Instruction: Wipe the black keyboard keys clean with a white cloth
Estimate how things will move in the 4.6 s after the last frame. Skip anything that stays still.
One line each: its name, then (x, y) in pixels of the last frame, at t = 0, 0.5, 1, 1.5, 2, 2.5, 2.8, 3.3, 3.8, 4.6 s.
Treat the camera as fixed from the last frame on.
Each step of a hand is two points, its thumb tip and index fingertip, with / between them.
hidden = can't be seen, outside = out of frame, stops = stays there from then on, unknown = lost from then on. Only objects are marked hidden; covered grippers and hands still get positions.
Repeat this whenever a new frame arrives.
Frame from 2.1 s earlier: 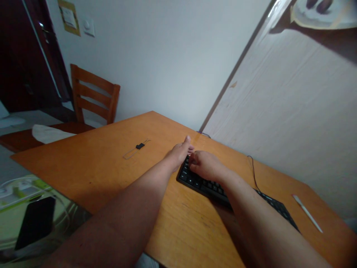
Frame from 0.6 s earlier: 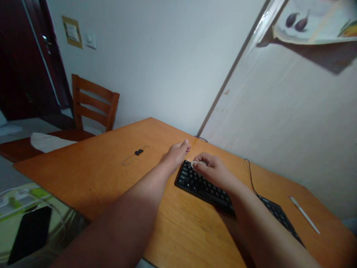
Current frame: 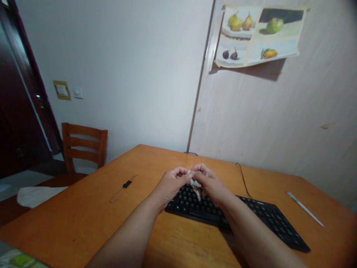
small white cloth: (195, 186) (194, 184) (193, 182) (191, 177) (193, 185) (195, 187) (195, 190) (191, 177) (193, 182) (182, 195)
left hand: (192, 174)/(192, 176) (188, 176)/(186, 174) (187, 175)/(185, 174) (185, 174)/(183, 172) (189, 174)/(186, 173) (189, 174)/(186, 171) (189, 174)/(186, 178) (185, 173)/(183, 175) (182, 174)/(181, 176) (175, 174)/(174, 177)
right hand: (192, 172)/(193, 173) (192, 173)/(193, 175) (191, 174)/(193, 175) (192, 173)/(190, 171) (190, 172)/(190, 176) (189, 175)/(191, 179) (189, 178)/(189, 180) (186, 180)/(185, 175) (190, 184)/(191, 186) (183, 196)/(185, 199)

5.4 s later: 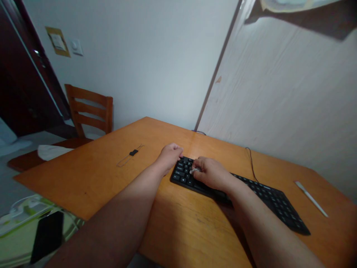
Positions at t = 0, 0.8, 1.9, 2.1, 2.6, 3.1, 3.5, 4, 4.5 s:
small white cloth: (194, 170) (192, 170) (197, 170) (197, 172) (203, 172) (203, 173) (212, 161) (209, 173) (206, 175)
left hand: (183, 150)/(182, 153) (183, 150)/(182, 153) (189, 154)/(187, 157) (191, 156)/(188, 158) (195, 164)/(191, 158) (195, 164)/(192, 159) (195, 162)/(192, 159) (194, 130)/(192, 134) (192, 139)/(190, 142)
right hand: (196, 173)/(194, 173) (195, 172)/(193, 171) (200, 174)/(197, 172) (200, 175)/(197, 174) (205, 175)/(204, 175) (205, 176)/(203, 176) (210, 165)/(207, 163) (211, 176)/(208, 175) (208, 176)/(206, 176)

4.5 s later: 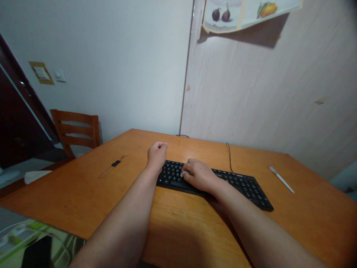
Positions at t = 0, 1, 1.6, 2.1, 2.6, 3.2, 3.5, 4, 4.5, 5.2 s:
small white cloth: (184, 173) (185, 174) (194, 171) (190, 176) (190, 175) (195, 175) (194, 176) (196, 173) (198, 175) (203, 172)
left hand: (167, 144)/(167, 146) (182, 160)/(179, 161) (186, 171)/(181, 165) (185, 172)/(181, 167) (185, 173)/(181, 168) (187, 175)/(181, 169) (187, 175)/(181, 169) (187, 175)/(181, 168) (187, 176)/(182, 166) (188, 176)/(182, 165)
right hand: (185, 175)/(184, 175) (188, 176)/(187, 177) (195, 173)/(193, 173) (192, 177)/(191, 178) (192, 177)/(191, 178) (197, 177)/(196, 178) (196, 177)/(195, 177) (198, 175)/(197, 175) (200, 178)/(199, 178) (205, 175)/(204, 176)

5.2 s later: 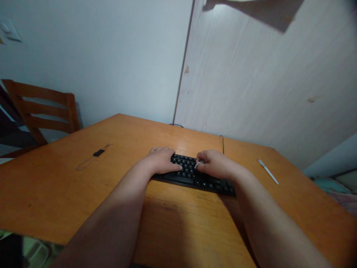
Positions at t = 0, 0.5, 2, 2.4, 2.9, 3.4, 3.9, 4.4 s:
small white cloth: (198, 165) (198, 170) (209, 163) (209, 168) (208, 172) (214, 170) (214, 174) (219, 174)
right hand: (200, 168)/(199, 168) (200, 172)/(198, 172) (209, 167)/(209, 165) (210, 171)/(209, 171) (211, 175)/(208, 174) (215, 172)/(214, 173) (215, 176)/(214, 176) (221, 177)/(220, 178)

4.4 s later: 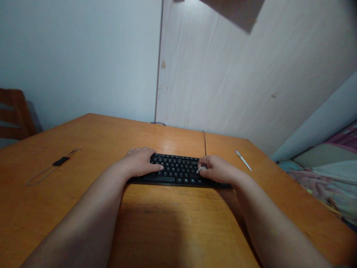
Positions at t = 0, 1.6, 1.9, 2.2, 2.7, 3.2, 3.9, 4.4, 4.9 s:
small white cloth: (201, 170) (200, 173) (198, 171) (188, 173) (188, 173) (186, 171) (183, 172) (182, 171) (178, 174)
right hand: (202, 172)/(201, 173) (202, 176)/(201, 176) (199, 175)/(198, 175) (191, 176)/(189, 176) (191, 176)/(190, 176) (188, 173)/(186, 173) (186, 174)/(185, 176) (182, 172)/(182, 173) (180, 174)/(180, 176)

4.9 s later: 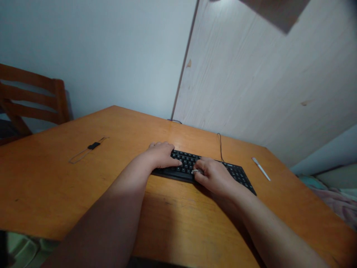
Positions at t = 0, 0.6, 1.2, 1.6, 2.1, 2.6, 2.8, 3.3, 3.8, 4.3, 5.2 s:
small white cloth: (196, 171) (197, 171) (191, 169) (190, 169) (186, 167) (187, 168) (183, 167) (182, 167) (182, 167) (177, 168) (171, 165)
left hand: (182, 164)/(174, 154) (173, 144)/(170, 148) (172, 139)/(169, 144) (153, 127)/(155, 132) (149, 127)/(152, 129) stops
right hand: (198, 172)/(197, 173) (198, 172)/(197, 174) (193, 172)/(192, 172) (194, 171)/(192, 172) (188, 170)/(187, 171) (188, 170)/(187, 171) (184, 169)/(183, 169) (183, 169)/(182, 170) (183, 169)/(182, 170) (178, 169)/(177, 170) (173, 167)/(172, 168)

